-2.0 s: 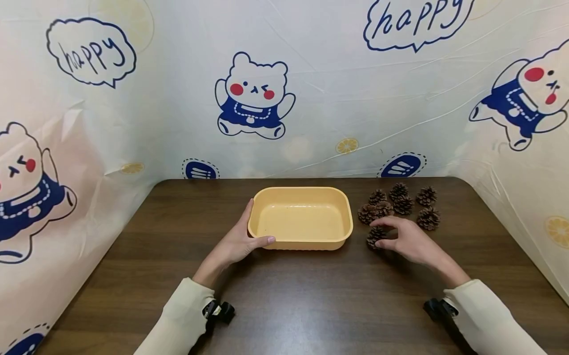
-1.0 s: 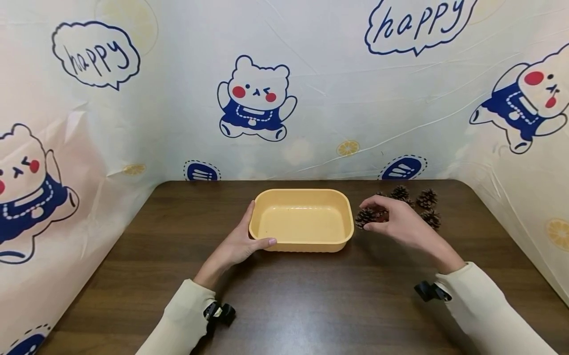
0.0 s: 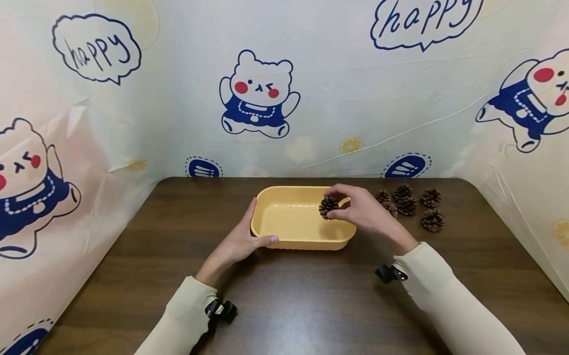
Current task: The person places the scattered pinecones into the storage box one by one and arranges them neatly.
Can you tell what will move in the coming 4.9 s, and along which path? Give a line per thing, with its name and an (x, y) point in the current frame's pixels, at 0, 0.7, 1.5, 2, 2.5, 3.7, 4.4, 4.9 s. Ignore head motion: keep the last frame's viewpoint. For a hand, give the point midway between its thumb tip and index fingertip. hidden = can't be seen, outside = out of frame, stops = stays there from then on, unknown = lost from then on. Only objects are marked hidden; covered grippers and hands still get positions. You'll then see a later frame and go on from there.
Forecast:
small dark pinecone: (329, 208) (305, 202) (289, 197) (280, 198) (275, 202) (274, 207) stops
right hand: (316, 206) (293, 201) (278, 196) (270, 197) (265, 200) (265, 204) stops

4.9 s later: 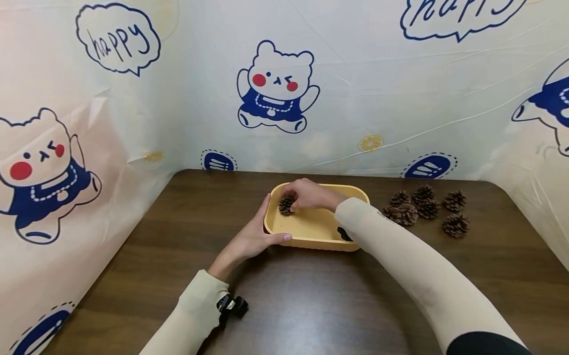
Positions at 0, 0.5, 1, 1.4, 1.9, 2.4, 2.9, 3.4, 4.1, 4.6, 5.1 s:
right hand: (276, 204) (277, 203) (279, 199) (283, 195) (287, 189) (303, 187) (331, 189) (355, 195) (373, 199) (372, 205) (373, 209)

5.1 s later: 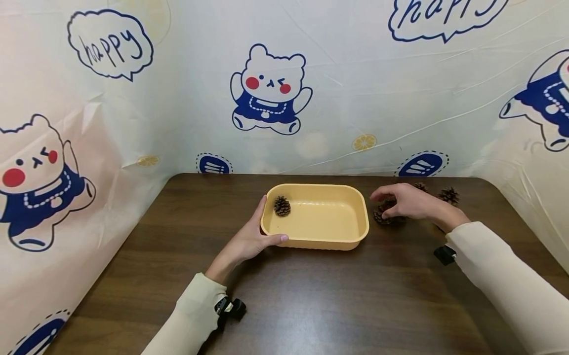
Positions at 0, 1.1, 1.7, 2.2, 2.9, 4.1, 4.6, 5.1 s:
brown pinecone: (382, 215) (382, 212) (383, 212) (382, 211) (382, 204) (372, 193) (359, 194) (344, 196)
right hand: (367, 208) (367, 212) (371, 214) (369, 213) (366, 207) (354, 195) (343, 195) (328, 197)

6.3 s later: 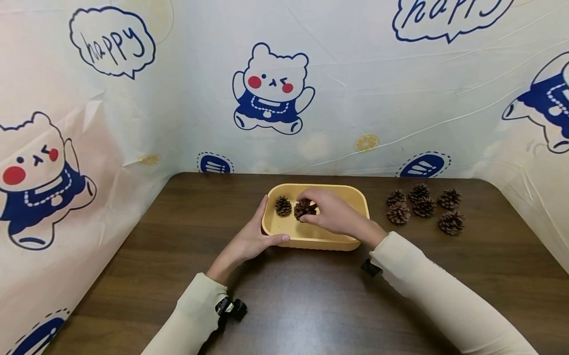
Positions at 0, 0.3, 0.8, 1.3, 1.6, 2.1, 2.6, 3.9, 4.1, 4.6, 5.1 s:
brown pinecone: (306, 210) (300, 211) (292, 214) (288, 218) (286, 217) (284, 219) (283, 220) (280, 223) stops
right hand: (290, 211) (284, 211) (278, 214) (274, 217) (272, 217) (271, 219) (269, 221) (268, 222) (268, 222) (273, 217) (283, 210)

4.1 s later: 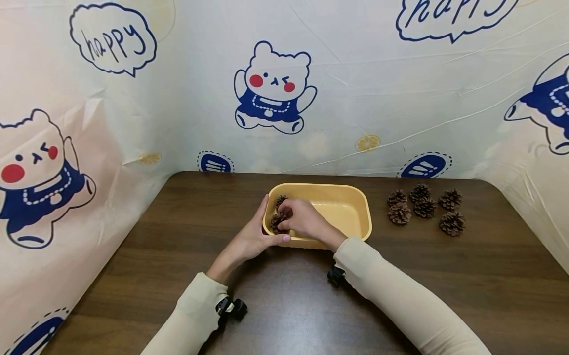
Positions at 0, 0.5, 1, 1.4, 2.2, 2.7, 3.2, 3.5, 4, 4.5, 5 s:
right hand: (269, 222) (273, 216) (284, 210) (303, 205) (350, 197) (368, 196) (383, 197) (389, 199) (393, 202) stops

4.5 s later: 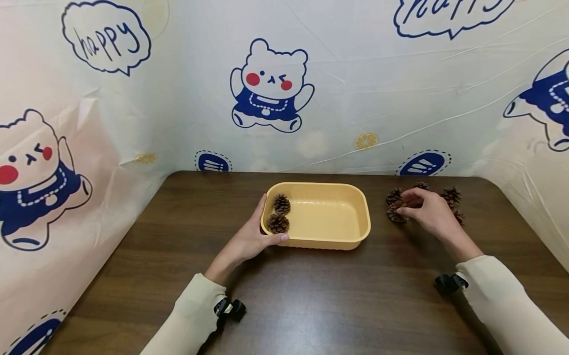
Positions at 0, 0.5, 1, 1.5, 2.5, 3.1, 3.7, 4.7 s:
light brown pinecone: (397, 213) (397, 213) (397, 213) (395, 215) (392, 212) (391, 206) (387, 201) (369, 195)
right hand: (391, 204) (391, 205) (391, 206) (388, 208) (384, 207) (382, 202) (379, 197) (363, 191)

